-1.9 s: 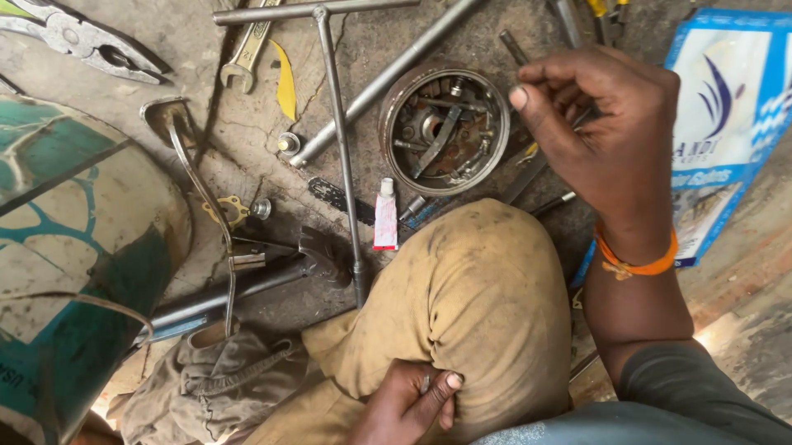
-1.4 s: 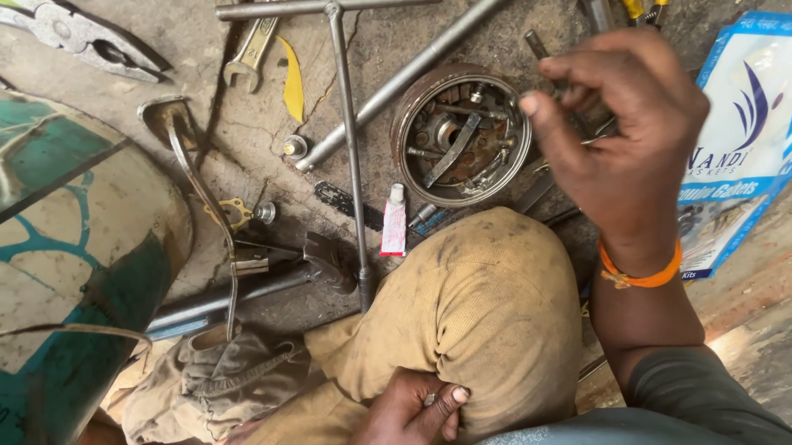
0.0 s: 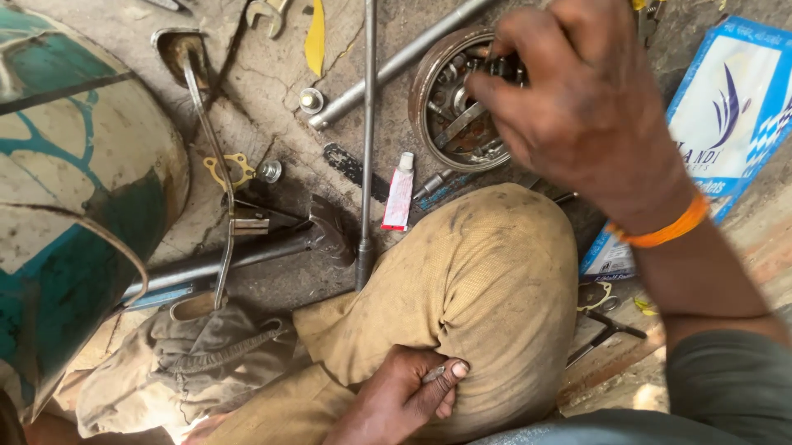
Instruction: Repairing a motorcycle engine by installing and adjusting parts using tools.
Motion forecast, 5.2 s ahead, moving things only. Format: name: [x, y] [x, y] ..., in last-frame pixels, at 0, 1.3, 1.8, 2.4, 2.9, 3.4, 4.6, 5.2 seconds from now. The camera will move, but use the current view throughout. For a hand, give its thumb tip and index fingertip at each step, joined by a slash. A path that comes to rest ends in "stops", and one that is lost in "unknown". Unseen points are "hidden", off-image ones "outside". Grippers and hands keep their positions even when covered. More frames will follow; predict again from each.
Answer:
green-handled screwdriver: [433, 375] [366, 426] outside outside outside outside hidden hidden
left hand: [465, 369]/[444, 407] [355, 376]/[402, 372] outside outside outside outside unknown
right hand: [486, 88]/[487, 78] [433, 344]/[440, 332] outside outside outside outside unknown

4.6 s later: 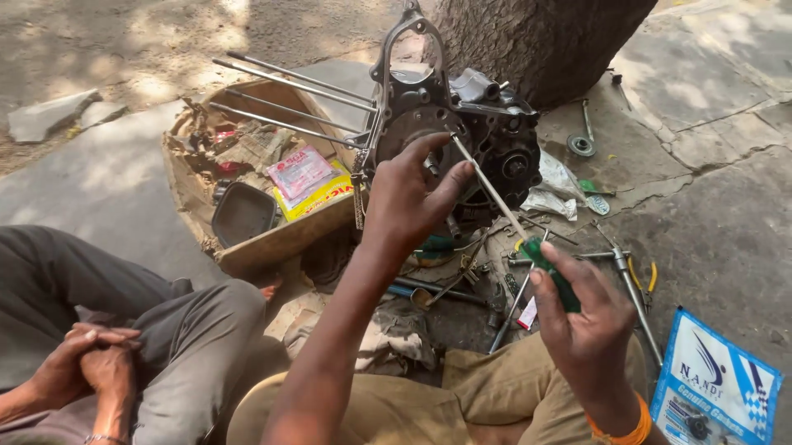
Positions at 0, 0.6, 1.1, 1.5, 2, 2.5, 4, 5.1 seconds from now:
green-handled screwdriver: [517, 227] [505, 174] [473, 171] [476, 178] [487, 174] [480, 170] [495, 155] [546, 120]
small metal screw: [453, 135] [427, 116] [380, 120] [401, 116] [392, 119] [398, 111] [411, 119] [453, 99]
left hand: [466, 168]/[442, 136] [489, 151]/[482, 166] [503, 173]/[522, 173] [486, 176]/[499, 156] [491, 164]/[518, 165] [493, 179]/[513, 150] [473, 169]/[491, 161] [403, 138]/[393, 138]
right hand: [537, 273]/[549, 244] [528, 207]/[521, 180] [477, 246]/[488, 201] [535, 230]/[552, 227] [507, 239]/[528, 207] [521, 221]/[543, 216] [532, 168]/[570, 173] [552, 143]/[562, 121]

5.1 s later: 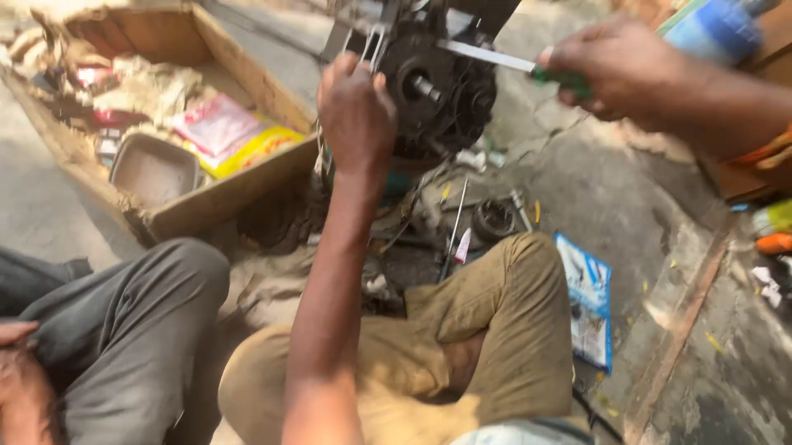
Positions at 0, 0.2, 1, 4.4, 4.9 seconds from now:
green-handled screwdriver: [526, 67] [536, 64] [537, 53] hidden hidden
small metal screw: [439, 43] [451, 51] [454, 37] hidden hidden
left hand: [383, 82]/[373, 82] [389, 86]/[380, 78] [397, 80]/[384, 71] unknown
right hand: [534, 86]/[535, 69] [539, 80]/[551, 48] [546, 84]/[565, 78] unknown

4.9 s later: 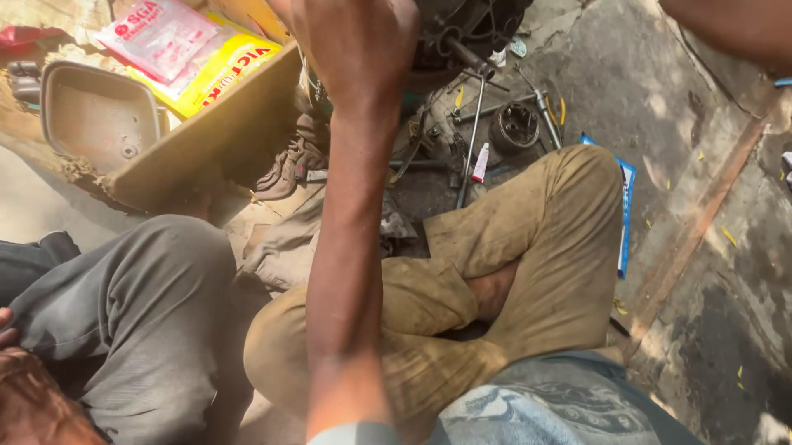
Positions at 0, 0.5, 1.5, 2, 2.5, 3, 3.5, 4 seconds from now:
green-handled screwdriver: hidden hidden [498, 124] [477, 123] [497, 79] [467, 76] [478, 64] [490, 34]

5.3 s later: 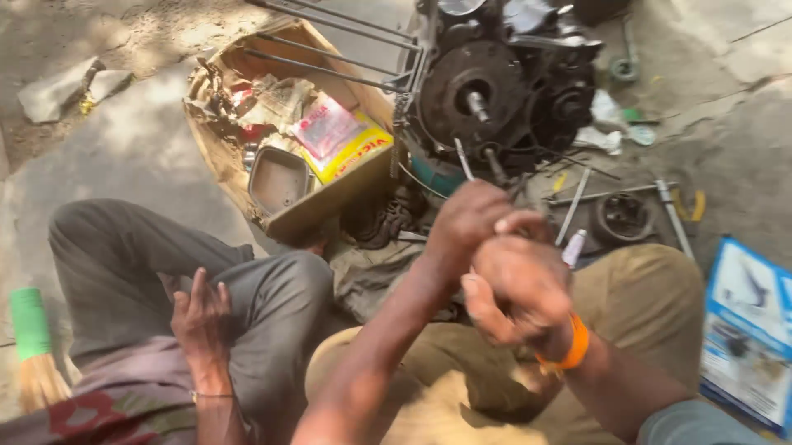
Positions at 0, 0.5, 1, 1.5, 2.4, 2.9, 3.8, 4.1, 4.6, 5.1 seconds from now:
green-handled screwdriver: [470, 180] [538, 139] [530, 124] [525, 118] [498, 83] [533, 48] [524, 237] [522, 267] stops
dirty grey-brown rag: [377, 272] [377, 272] [377, 272] [377, 272] [377, 272] [377, 272] [377, 272] [396, 286] [386, 269] [431, 258]
small metal screw: hidden [510, 71] [505, 63] [500, 58] [468, 55] [469, 20] hidden hidden hidden hidden
left hand: [518, 241]/[516, 220] [641, 170]/[595, 191] [623, 140]/[580, 170] [612, 123]/[578, 158] [587, 105]/[572, 104] [605, 116]/[576, 116] [409, 199]/[396, 205] [433, 307]/[413, 280] [402, 260]/[404, 265] [451, 268]/[443, 260]
right hand: [472, 279]/[496, 296] [585, 256]/[601, 256] [570, 231]/[578, 225] [564, 221]/[567, 209] [506, 201]/[546, 208] [511, 147]/[539, 160] [572, 259]/[583, 274] [467, 302]/[479, 304] [457, 299]/[458, 254] [480, 273]/[472, 266]

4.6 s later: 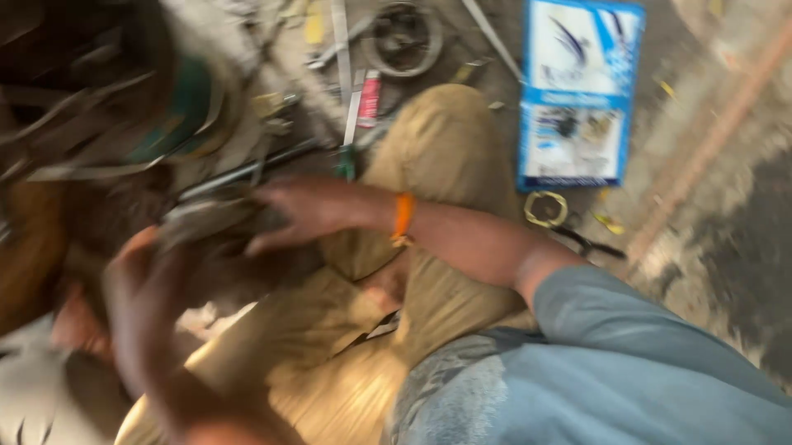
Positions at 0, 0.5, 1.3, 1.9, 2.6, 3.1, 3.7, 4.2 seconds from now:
dirty grey-brown rag: [217, 241] [267, 194] [232, 242] [159, 240] [211, 286] stops
left hand: [181, 248]/[194, 247] [228, 230]/[238, 213] [166, 232]/[159, 223] [147, 256]/[89, 241] [264, 208]/[260, 196] [292, 219]/[293, 211] [300, 218]/[299, 211] [141, 223]/[138, 215]
right hand: [259, 255]/[250, 197] [286, 201]/[277, 197] [342, 148]/[344, 147] [537, 71]/[526, 64] [337, 156]/[324, 151] [283, 202]/[273, 193] [315, 186]/[304, 173] [307, 134]/[303, 120]

